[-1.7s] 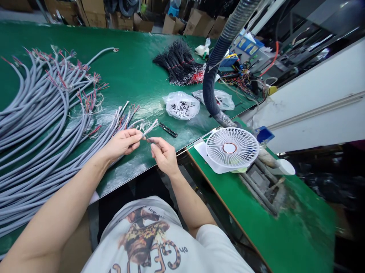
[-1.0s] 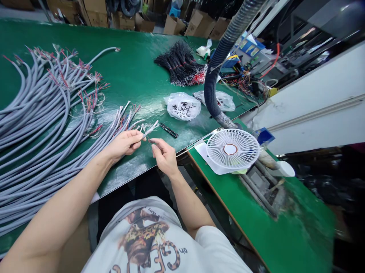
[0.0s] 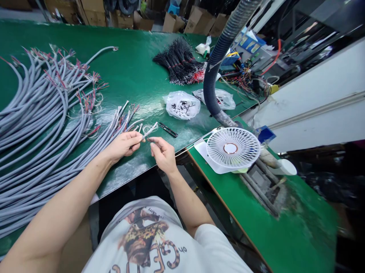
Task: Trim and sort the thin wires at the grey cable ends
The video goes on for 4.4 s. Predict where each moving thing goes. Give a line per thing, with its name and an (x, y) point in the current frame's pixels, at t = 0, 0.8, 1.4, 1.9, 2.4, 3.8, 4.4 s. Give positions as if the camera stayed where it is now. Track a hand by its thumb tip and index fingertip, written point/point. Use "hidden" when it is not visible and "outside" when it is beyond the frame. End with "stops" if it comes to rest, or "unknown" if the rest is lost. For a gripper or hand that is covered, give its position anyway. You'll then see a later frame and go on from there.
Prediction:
grey cable with stripped end: (145, 136) (146, 139) (149, 138) (147, 137) (148, 136) (149, 142) (147, 140)
thin black-handled pick tool: (152, 141) (150, 150) (156, 145) (154, 142) (152, 138) (165, 128) (152, 141)
left hand: (146, 137)/(144, 142) (144, 139)/(142, 144) (151, 144)/(149, 143) (146, 137)/(142, 138) (148, 138)/(146, 137) (148, 141)/(147, 144) (146, 140)/(143, 143)
right hand: (151, 144)/(147, 141) (150, 152)/(146, 153) (156, 147)/(149, 142) (154, 148)/(148, 137) (156, 145)/(147, 135) (166, 135)/(163, 124) (155, 149)/(148, 137)

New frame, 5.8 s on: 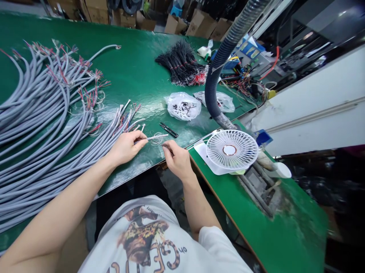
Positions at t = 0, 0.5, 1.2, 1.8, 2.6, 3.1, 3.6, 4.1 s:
left hand: (147, 141)/(147, 143) (148, 142)/(147, 145) (147, 143)/(146, 145) (148, 143)/(148, 141) (146, 142)/(155, 140) (146, 141)/(154, 139) (146, 143)/(156, 144) (145, 141)/(157, 137)

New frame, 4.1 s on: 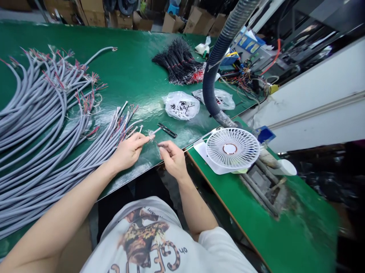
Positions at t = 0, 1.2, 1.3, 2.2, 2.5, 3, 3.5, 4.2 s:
grey cable with stripped end: (150, 136) (153, 141) (152, 142) (150, 143) (150, 142) (149, 142) (150, 142) (153, 144)
thin black-handled pick tool: (163, 147) (162, 144) (161, 144) (156, 149) (156, 146) (156, 145) (156, 142) (153, 142)
left hand: (142, 143)/(154, 138) (148, 147)/(153, 146) (151, 146)/(151, 147) (149, 145)/(147, 150) (149, 145)/(147, 151) (148, 144)/(146, 146) (150, 144)/(150, 140) (153, 146)/(152, 147)
right hand: (161, 148)/(158, 147) (161, 146)/(158, 145) (160, 146)/(158, 145) (157, 153)/(149, 145) (155, 149)/(150, 142) (153, 148)/(149, 141) (154, 143)/(152, 135) (153, 145)/(153, 134)

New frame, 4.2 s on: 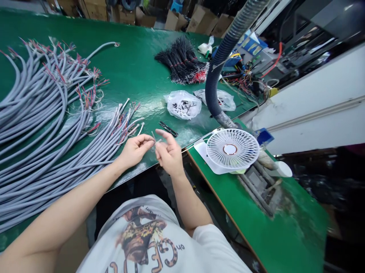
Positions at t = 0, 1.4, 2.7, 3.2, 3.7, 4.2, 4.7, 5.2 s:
grey cable with stripped end: (155, 142) (149, 142) (148, 143) (147, 140) (143, 142) (144, 132) (146, 135) (149, 144)
thin black-handled pick tool: (156, 140) (155, 142) (177, 142) (162, 141) (165, 142) (164, 138) (169, 135) (157, 143)
left hand: (155, 144)/(154, 145) (146, 145)/(146, 133) (141, 137)/(138, 148) (142, 136)/(146, 144) (144, 144)/(143, 136) (146, 133)/(143, 138) (146, 135)/(143, 142) (149, 144)/(147, 150)
right hand: (156, 143)/(155, 131) (154, 143)/(152, 140) (174, 124)/(169, 124) (150, 137)/(151, 137) (158, 130)/(159, 134) (153, 131)/(154, 133) (169, 137)/(161, 136) (164, 147)/(156, 141)

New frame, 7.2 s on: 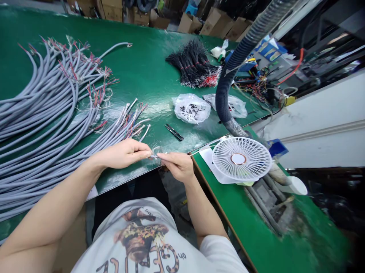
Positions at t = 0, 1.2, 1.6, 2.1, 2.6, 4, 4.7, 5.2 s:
grey cable with stripped end: (152, 155) (159, 147) (150, 136) (153, 141) (156, 149) (152, 138) (146, 139) (150, 137)
thin black-handled pick tool: (160, 157) (165, 160) (183, 154) (170, 149) hidden (169, 143) (171, 138) (168, 142)
left hand: (152, 154)/(148, 162) (156, 148)/(156, 147) (151, 136)/(145, 130) (154, 143)/(147, 134) (156, 150)/(153, 134) (154, 144)/(149, 137) (145, 133)/(141, 135) (146, 135)/(141, 137)
right hand: (163, 160)/(155, 156) (161, 165)/(157, 164) (169, 155)/(169, 151) (159, 144)/(160, 141) (161, 153)/(161, 138) (154, 139)/(156, 138) (153, 134)/(154, 136) (160, 129)/(162, 131)

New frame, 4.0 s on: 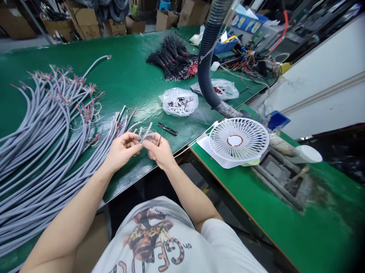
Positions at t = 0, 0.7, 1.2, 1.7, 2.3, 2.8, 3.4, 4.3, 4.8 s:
grey cable with stripped end: (141, 141) (135, 143) (138, 140) (135, 143) (133, 146) (136, 142) (132, 148) (130, 140) (125, 136)
thin black-handled pick tool: (159, 142) (158, 136) (157, 141) (164, 136) (148, 143) (148, 141) (146, 146) (158, 134) hidden
left hand: (145, 145)/(140, 141) (132, 138)/(130, 140) (131, 140)/(129, 142) (122, 133)/(118, 137) (121, 130)/(117, 134) (134, 141)/(134, 133) (111, 124)/(115, 127) (130, 136)/(132, 136) (120, 131)/(122, 131)
right hand: (142, 141)/(146, 140) (140, 137)/(142, 138) (147, 130)/(149, 132) (155, 126)/(154, 125) (137, 144)/(134, 145) (139, 142)/(143, 149) (137, 146)/(142, 154) (149, 133)/(153, 141) (154, 135)/(159, 143)

